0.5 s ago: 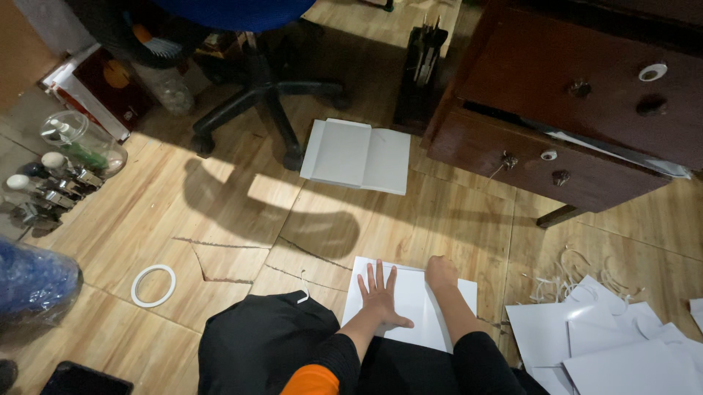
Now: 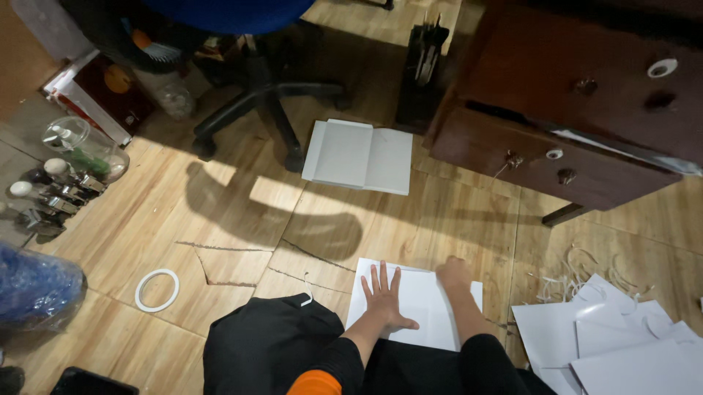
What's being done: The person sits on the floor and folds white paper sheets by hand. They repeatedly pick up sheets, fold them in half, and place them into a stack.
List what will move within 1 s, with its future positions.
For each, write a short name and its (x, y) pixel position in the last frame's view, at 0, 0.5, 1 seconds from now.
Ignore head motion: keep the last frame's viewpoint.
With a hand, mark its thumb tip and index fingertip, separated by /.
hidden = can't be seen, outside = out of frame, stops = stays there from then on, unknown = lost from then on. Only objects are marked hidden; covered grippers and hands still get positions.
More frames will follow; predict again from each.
white creased paper sheet: (415, 304) (416, 308) (391, 279)
left hand: (416, 337)/(397, 274) (417, 333)/(398, 273) (400, 298)/(386, 257)
right hand: (447, 270)/(446, 272) (444, 274)/(441, 278) (572, 329)/(576, 326)

